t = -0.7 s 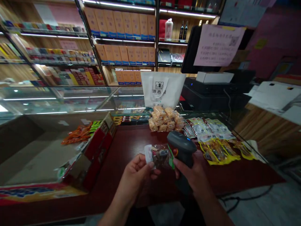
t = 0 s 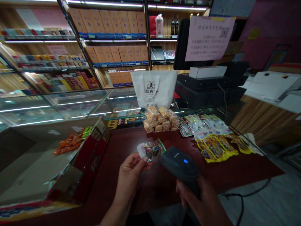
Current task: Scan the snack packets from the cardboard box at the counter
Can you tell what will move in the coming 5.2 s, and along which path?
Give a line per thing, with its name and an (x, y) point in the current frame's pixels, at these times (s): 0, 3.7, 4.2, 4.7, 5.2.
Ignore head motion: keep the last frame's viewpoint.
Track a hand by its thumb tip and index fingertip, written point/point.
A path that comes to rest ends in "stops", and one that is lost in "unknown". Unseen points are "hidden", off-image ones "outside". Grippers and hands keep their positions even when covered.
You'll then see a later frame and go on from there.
black barcode scanner: (181, 167) hidden hidden (185, 169) (193, 158)
clear snack packet with green edge: (151, 150) (190, 142) stops
clear snack packet with green edge: hidden hidden (44, 170) (122, 156) (164, 173)

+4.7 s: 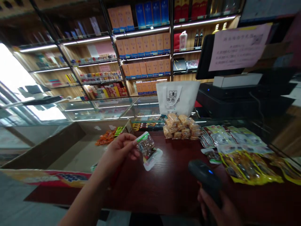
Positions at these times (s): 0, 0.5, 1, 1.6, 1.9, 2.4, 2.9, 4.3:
black barcode scanner: (206, 177) (215, 167) (214, 169) (226, 171) (218, 178) (211, 181) (225, 187) (266, 198)
clear snack packet with green edge: (148, 149) (183, 173) (191, 188) (191, 167) (181, 159) (179, 156) (190, 159) (216, 164)
left hand: (140, 141)/(136, 141) (177, 165)/(177, 163) (193, 178)/(189, 166) (186, 172)/(182, 171) (174, 162)/(172, 159) (173, 160)/(172, 159) (183, 161)/(182, 160) (213, 156)/(208, 158)
right hand: (201, 188)/(199, 196) (205, 172)/(205, 169) (201, 179)/(203, 173) (213, 176)/(214, 175) (211, 190)/(209, 197) (207, 194)/(205, 204) (223, 199)/(219, 210) (262, 206)/(253, 215)

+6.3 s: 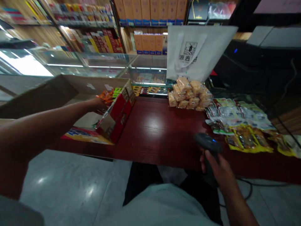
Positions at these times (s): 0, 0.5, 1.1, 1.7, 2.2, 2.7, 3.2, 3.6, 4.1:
black barcode scanner: (209, 146) (211, 146) (211, 145) (218, 138) (207, 146) (210, 149) (266, 161) (262, 161) (251, 157)
clear snack packet with green edge: hidden hidden (171, 119) (189, 135) (182, 126) (184, 127) (212, 136) (198, 120) (198, 116)
right hand: (205, 150)/(201, 153) (208, 151)/(203, 151) (204, 151)/(201, 150) (207, 144)/(206, 145) (203, 157)/(198, 155) (206, 157)/(204, 162) (259, 163)/(244, 168) (258, 165)/(239, 164) (248, 161)/(234, 170)

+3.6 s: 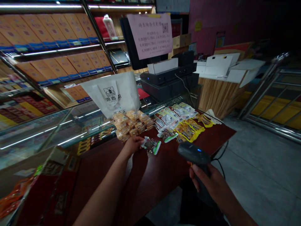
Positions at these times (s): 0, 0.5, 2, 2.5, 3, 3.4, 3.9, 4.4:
black barcode scanner: (194, 156) (188, 158) hidden (158, 172) (156, 173) (154, 170) (159, 158) (159, 157)
clear snack packet with green edge: hidden hidden hidden outside outside (87, 192) (139, 181) (146, 182)
left hand: (147, 142)/(146, 143) (149, 140)/(147, 136) unknown
right hand: (191, 164)/(188, 168) (186, 166)/(187, 178) unknown

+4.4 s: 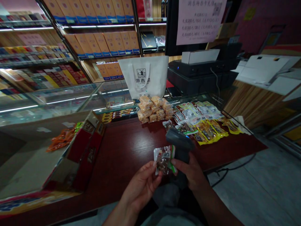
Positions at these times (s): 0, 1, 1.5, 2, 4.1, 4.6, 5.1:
black barcode scanner: (181, 143) (176, 153) (180, 152) (197, 155) hidden hidden hidden
clear snack packet with green edge: (165, 159) (149, 143) (154, 141) (169, 124) stops
clear snack packet with green edge: hidden hidden hidden hidden hidden (52, 147) (62, 141)
left hand: (158, 164)/(157, 162) (143, 150)/(141, 151) (148, 147)/(145, 149) (162, 124)/(161, 125) unknown
right hand: (171, 158)/(174, 155) (173, 164)/(174, 173) (178, 161)/(177, 171) (195, 163)/(191, 169) unknown

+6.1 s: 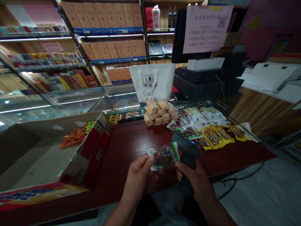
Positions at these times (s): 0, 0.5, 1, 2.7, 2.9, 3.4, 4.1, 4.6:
black barcode scanner: (186, 149) (189, 147) (176, 156) (196, 154) (189, 155) (177, 156) stops
clear snack packet with green edge: (164, 156) (157, 144) (152, 141) (182, 141) stops
clear snack packet with green edge: hidden hidden hidden hidden hidden hidden (63, 162) (116, 148)
left hand: (157, 157)/(158, 161) (152, 153)/(148, 154) (146, 149)/(144, 149) (168, 142)/(163, 139) (99, 134)/(99, 131) unknown
right hand: (176, 160)/(180, 163) (180, 157)/(180, 156) (172, 167)/(173, 177) (195, 160)/(190, 170) unknown

